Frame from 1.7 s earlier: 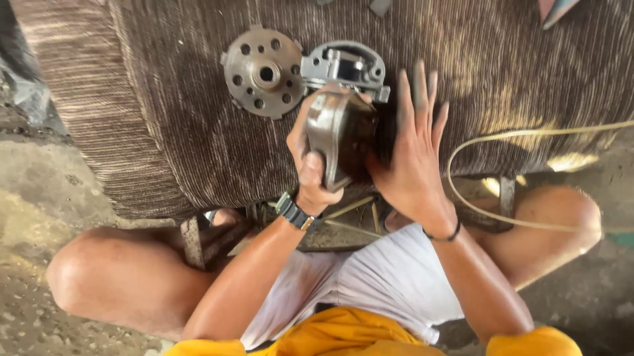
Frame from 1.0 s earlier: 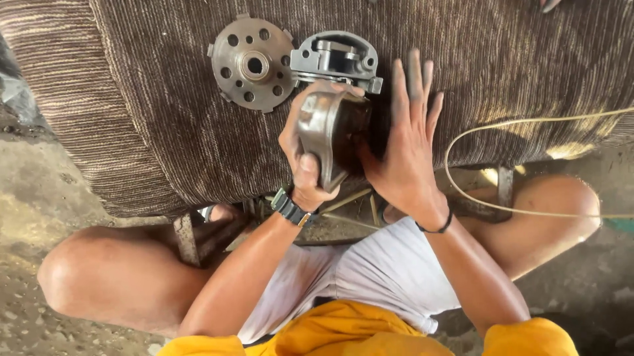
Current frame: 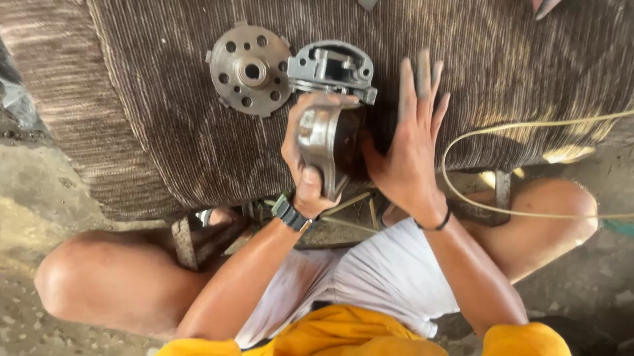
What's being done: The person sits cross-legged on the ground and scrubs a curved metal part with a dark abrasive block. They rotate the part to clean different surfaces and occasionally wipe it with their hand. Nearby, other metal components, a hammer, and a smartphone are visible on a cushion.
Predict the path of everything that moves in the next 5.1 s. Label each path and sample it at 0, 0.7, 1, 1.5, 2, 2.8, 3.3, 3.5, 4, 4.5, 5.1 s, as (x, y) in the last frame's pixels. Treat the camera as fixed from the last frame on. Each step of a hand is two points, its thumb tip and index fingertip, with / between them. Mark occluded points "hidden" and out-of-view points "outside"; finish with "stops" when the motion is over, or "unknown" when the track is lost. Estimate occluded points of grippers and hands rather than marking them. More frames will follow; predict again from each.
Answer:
curved shiny metal cover: (329, 147) (328, 145) (327, 145) (330, 152) (330, 159) (327, 155) (326, 153) (327, 148) (328, 154) (326, 171) (336, 180)
left hand: (316, 177)/(330, 98) (317, 176)/(333, 101) (314, 177)/(331, 102) (322, 180)/(338, 108) (324, 194)/(342, 121) (317, 189)/(335, 116) (313, 186)/(331, 112) (309, 186)/(325, 108) (312, 193)/(331, 118) (312, 206)/(314, 146) (368, 226)/(352, 195)
right hand: (365, 133)/(406, 64) (360, 146)/(393, 75) (362, 138)/(399, 65) (362, 148)/(396, 78) (362, 149)/(394, 85) (360, 145)/(396, 77) (362, 143)/(395, 75) (363, 125)/(400, 56) (360, 123)/(406, 51) (357, 136)/(366, 108) (360, 144)/(377, 137)

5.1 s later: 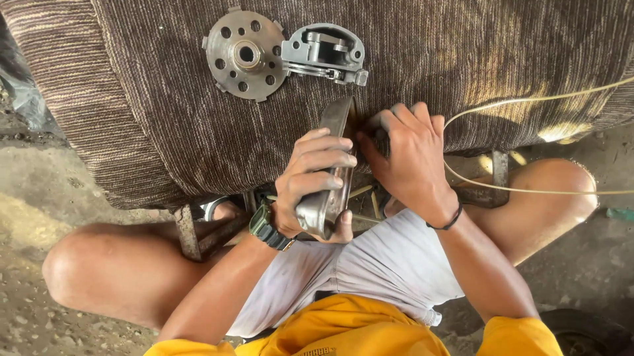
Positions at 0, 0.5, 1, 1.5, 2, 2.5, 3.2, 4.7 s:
curved shiny metal cover: (329, 170) (337, 166) (334, 158) (327, 157) stops
small dark abrasive block: (379, 140) (383, 130) (360, 144) (362, 139) (357, 150) hidden hidden hidden
left hand: (361, 215)/(344, 184) (374, 208)/(354, 182) (351, 195)/(332, 164) (341, 194)/(326, 159) (346, 193)/(336, 163) stops
right hand: (356, 137)/(372, 130) (358, 128)/(375, 116) (367, 146)/(362, 139) (377, 138)/(367, 139) (371, 147)/(358, 147) (377, 147)/(357, 150) (369, 153)/(357, 155) (376, 147)/(367, 148)

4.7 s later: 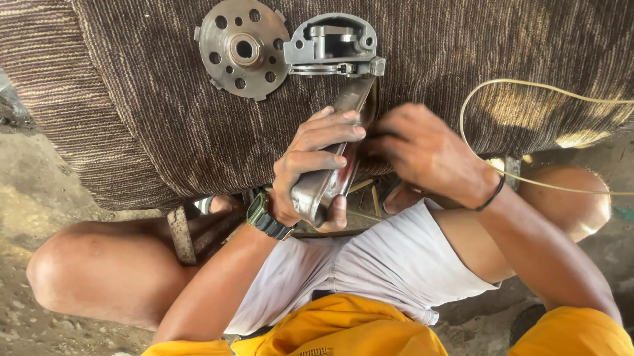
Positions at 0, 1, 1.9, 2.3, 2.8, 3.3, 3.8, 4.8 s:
right hand: (384, 143)/(374, 143) (377, 149)/(364, 146) (377, 154)/(367, 143) (362, 190)/(353, 175) (367, 183)/(356, 165) (371, 174)/(359, 159) (369, 178)/(359, 159) (394, 132)/(374, 139)

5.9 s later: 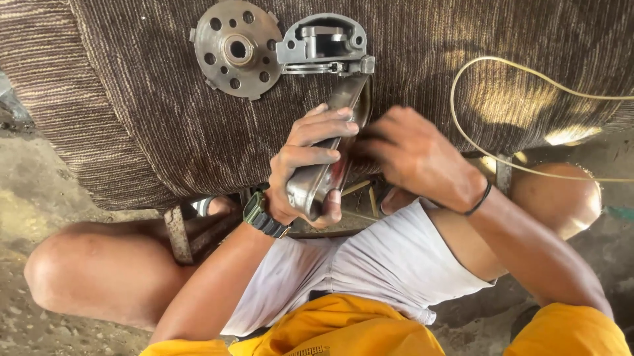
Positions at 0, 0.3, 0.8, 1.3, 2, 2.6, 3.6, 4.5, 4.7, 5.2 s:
small dark abrasive block: hidden (409, 127) (400, 124) (371, 146) (359, 177) (344, 178) (360, 165) (362, 142) (360, 139) hidden
left hand: (348, 193)/(335, 158) (347, 192)/(330, 153) (350, 194)/(331, 154) (346, 184)/(333, 150) (354, 186)/(334, 146) (356, 183)/(334, 141) (352, 181)/(332, 138) (354, 178)/(337, 142) (354, 179)/(339, 142) (356, 186)/(342, 146)
right hand: (375, 145)/(361, 146) (408, 121)/(389, 116) (387, 128)/(379, 115) (375, 147)/(377, 145) (370, 177)/(369, 165) (359, 186)/(347, 172) (358, 173)/(359, 159) (389, 137)/(370, 141) (392, 133)/(369, 138) (386, 135)/(365, 141)

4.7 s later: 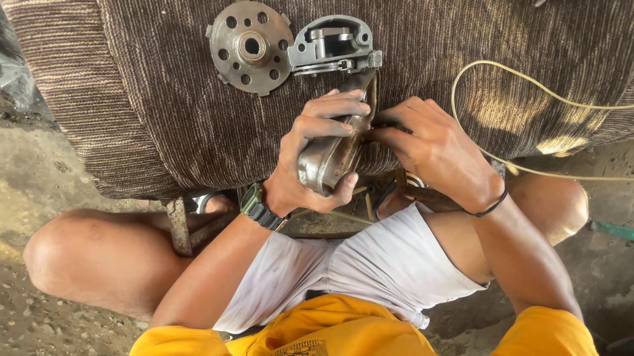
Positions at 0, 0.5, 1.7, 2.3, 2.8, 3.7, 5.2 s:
left hand: (363, 171)/(351, 133) (364, 177)/(354, 137) (352, 178)/(348, 141) stops
right hand: (398, 131)/(376, 135) (393, 133)/(372, 138) (360, 183)/(353, 162) (375, 165)/(364, 150) (395, 136)/(372, 139) (402, 136)/(373, 138) (396, 148)/(368, 148)

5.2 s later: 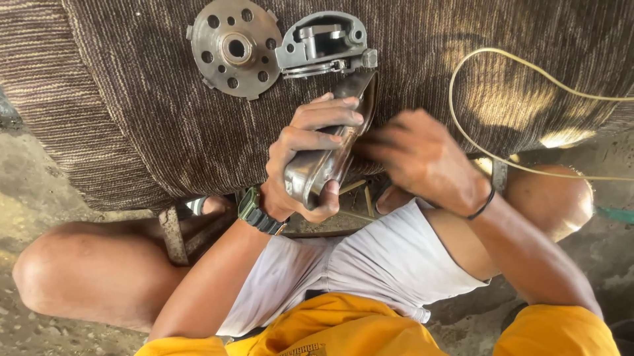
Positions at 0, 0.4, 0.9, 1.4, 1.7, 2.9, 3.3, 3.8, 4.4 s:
right hand: (391, 146)/(362, 147) (403, 130)/(369, 133) (394, 130)/(370, 132) (395, 136)/(366, 138) (392, 145)/(361, 146) (369, 174)/(355, 151) (386, 149)/(356, 143) (372, 147)/(352, 149) (395, 125)/(366, 128)

